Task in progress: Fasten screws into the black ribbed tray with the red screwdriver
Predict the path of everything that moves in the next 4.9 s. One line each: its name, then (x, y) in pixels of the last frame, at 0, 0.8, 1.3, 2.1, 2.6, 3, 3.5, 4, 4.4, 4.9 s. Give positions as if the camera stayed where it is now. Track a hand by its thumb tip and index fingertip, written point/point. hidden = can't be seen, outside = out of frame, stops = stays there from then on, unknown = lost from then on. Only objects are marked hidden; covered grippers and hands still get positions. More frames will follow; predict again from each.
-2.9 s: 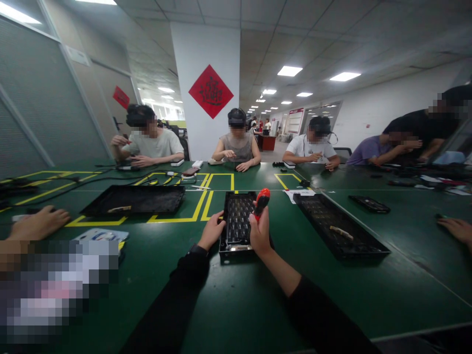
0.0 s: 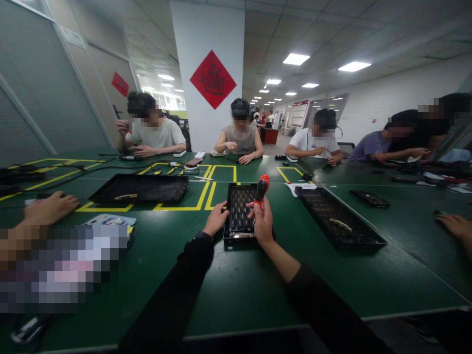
red and black screwdriver: (260, 193) (265, 193) (264, 193) (277, 196) (275, 195) (275, 195) (277, 195) (275, 195) (276, 194) (271, 192)
left hand: (227, 211)/(228, 202) (227, 211)/(228, 201) (227, 211)/(228, 202) (242, 216)/(241, 216) (245, 221)/(243, 222) (246, 221)/(243, 222) (246, 220)/(244, 221) (246, 222)/(244, 220) (244, 212)/(246, 217) (244, 212)/(245, 219)
right hand: (257, 205)/(259, 193) (259, 203)/(262, 195) (259, 202)/(261, 195) (268, 203)/(271, 196) (266, 202)/(269, 196) (266, 203)/(268, 197) (268, 202)/(270, 197) (265, 203)/(264, 197) (270, 203)/(267, 201) (265, 202)/(263, 202)

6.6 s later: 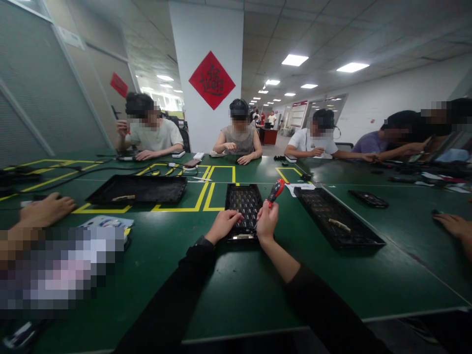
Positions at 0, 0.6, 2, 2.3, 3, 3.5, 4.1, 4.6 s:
red and black screwdriver: (274, 195) (269, 193) (258, 194) (256, 193) (255, 193) (248, 196) (255, 193) (263, 195)
left hand: (241, 214)/(244, 220) (241, 214)/(244, 220) (227, 210)/(228, 208) (227, 211)/(226, 206) (226, 210)/(226, 206) (227, 212)/(227, 208) stops
right hand: (268, 202)/(265, 203) (263, 203)/(262, 203) (254, 205)/(251, 205) (257, 204)/(253, 200) (257, 205)/(250, 204) (247, 209)/(254, 202) (251, 206)/(255, 201) (261, 208)/(261, 200)

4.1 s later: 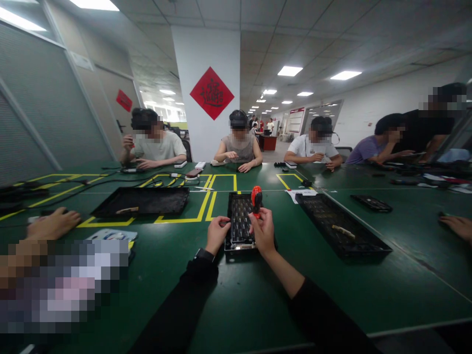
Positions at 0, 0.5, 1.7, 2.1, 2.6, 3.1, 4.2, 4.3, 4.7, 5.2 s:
right hand: (253, 216)/(257, 211) (262, 218)/(262, 210) (246, 213)/(248, 200) (250, 205)/(249, 198) (253, 199)/(253, 198) (250, 198)/(251, 197) (255, 202)/(255, 200) (254, 205)/(253, 200) stops

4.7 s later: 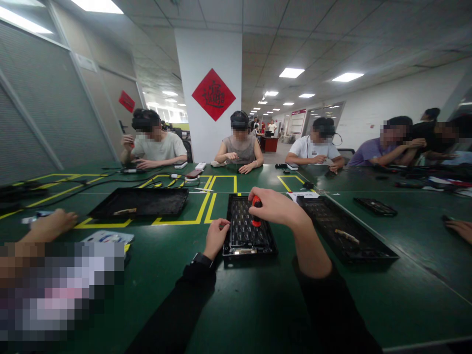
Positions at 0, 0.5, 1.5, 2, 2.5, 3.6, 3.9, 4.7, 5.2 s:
right hand: (252, 208)/(252, 202) (254, 210)/(251, 205) (249, 203)/(256, 200) (249, 203)/(253, 202) (247, 200)/(255, 201) (254, 194)/(256, 198) (247, 196)/(254, 201) (252, 206)/(252, 205) (252, 206)/(253, 204)

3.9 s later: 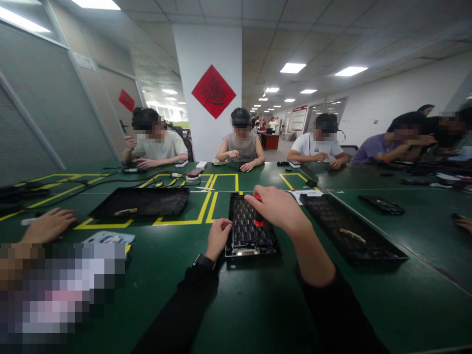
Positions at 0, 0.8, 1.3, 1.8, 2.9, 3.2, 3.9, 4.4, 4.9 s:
right hand: (250, 196)/(258, 201) (255, 207)/(255, 205) (256, 207)/(256, 204) (249, 202)/(256, 203) (252, 206)/(252, 203) (257, 205)/(256, 205) (252, 200)/(256, 203) stops

